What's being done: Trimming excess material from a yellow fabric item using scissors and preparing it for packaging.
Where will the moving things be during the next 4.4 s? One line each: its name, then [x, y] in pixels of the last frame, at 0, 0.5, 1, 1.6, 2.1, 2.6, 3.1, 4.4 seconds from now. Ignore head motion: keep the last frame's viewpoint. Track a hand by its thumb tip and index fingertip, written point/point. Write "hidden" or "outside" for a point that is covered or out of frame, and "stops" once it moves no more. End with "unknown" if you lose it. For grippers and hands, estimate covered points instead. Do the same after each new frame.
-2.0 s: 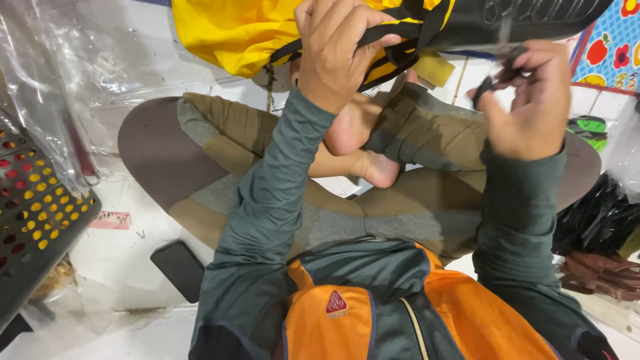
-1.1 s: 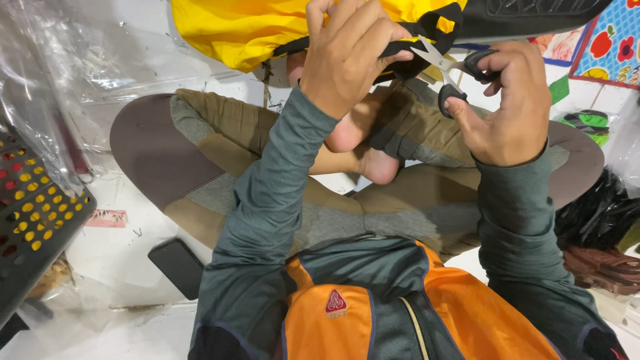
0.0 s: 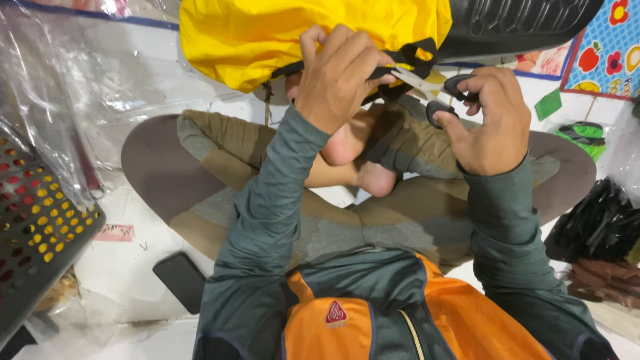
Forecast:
yellow fabric bag with black straps: [302, 32] [303, 43] [300, 37] [299, 37] [294, 50] [294, 56] [299, 55] [302, 57]
black-handled scissors: [434, 91] [431, 91] [461, 78] [434, 90] [442, 92] [442, 99] [464, 83] [446, 94]
left hand: [398, 68]/[381, 64] [393, 71]/[380, 67] [391, 75]/[379, 63] [391, 74]/[380, 62] [397, 78]/[377, 68] [398, 78]/[380, 67] [392, 72]/[384, 49] [387, 81]/[393, 75]
right hand: [437, 112]/[463, 93] [437, 105]/[460, 93] [447, 102]/[460, 92] [433, 117]/[460, 93] [447, 115]/[477, 90] [446, 122]/[472, 99] [474, 112]/[497, 78] [456, 117]/[481, 84]

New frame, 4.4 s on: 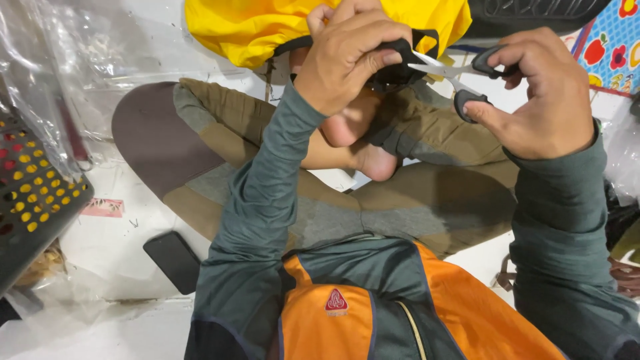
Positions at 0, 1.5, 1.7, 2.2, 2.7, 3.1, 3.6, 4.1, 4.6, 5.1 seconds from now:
black-handled scissors: [458, 74] [452, 75] [450, 76] [444, 75] [442, 76] [473, 58] [449, 72] [428, 76] stops
left hand: [401, 52]/[407, 48] [394, 61]/[404, 47] [393, 59]/[402, 47] [390, 55]/[400, 46] [389, 57]/[401, 49] [387, 54]/[399, 46] [384, 39]/[394, 24] [376, 31]/[387, 18] stops
right hand: [466, 99]/[496, 64] [452, 93]/[485, 78] [450, 96]/[484, 80] [449, 96]/[477, 82] [447, 92]/[477, 83] [455, 90]/[489, 66] [426, 98]/[477, 77] [409, 100]/[456, 87] [410, 98]/[450, 86] [418, 95]/[456, 83]

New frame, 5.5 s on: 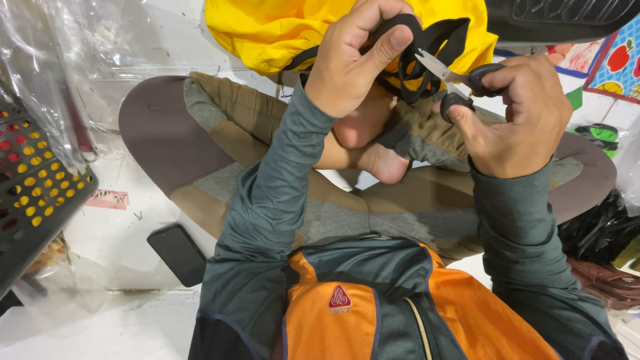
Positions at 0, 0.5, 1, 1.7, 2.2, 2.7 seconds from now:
black-handled scissors: [452, 78] [451, 78] [486, 66] [491, 66] outside hidden
left hand: [401, 39]/[410, 24] [402, 36]/[411, 24] [406, 39]/[417, 29] [402, 38]/[417, 25] [391, 24]/[408, 10] [365, 1]/outside
right hand: [448, 106]/[487, 88] [445, 99]/[485, 88] [462, 89]/[506, 79] [462, 98]/[522, 76] outside unknown

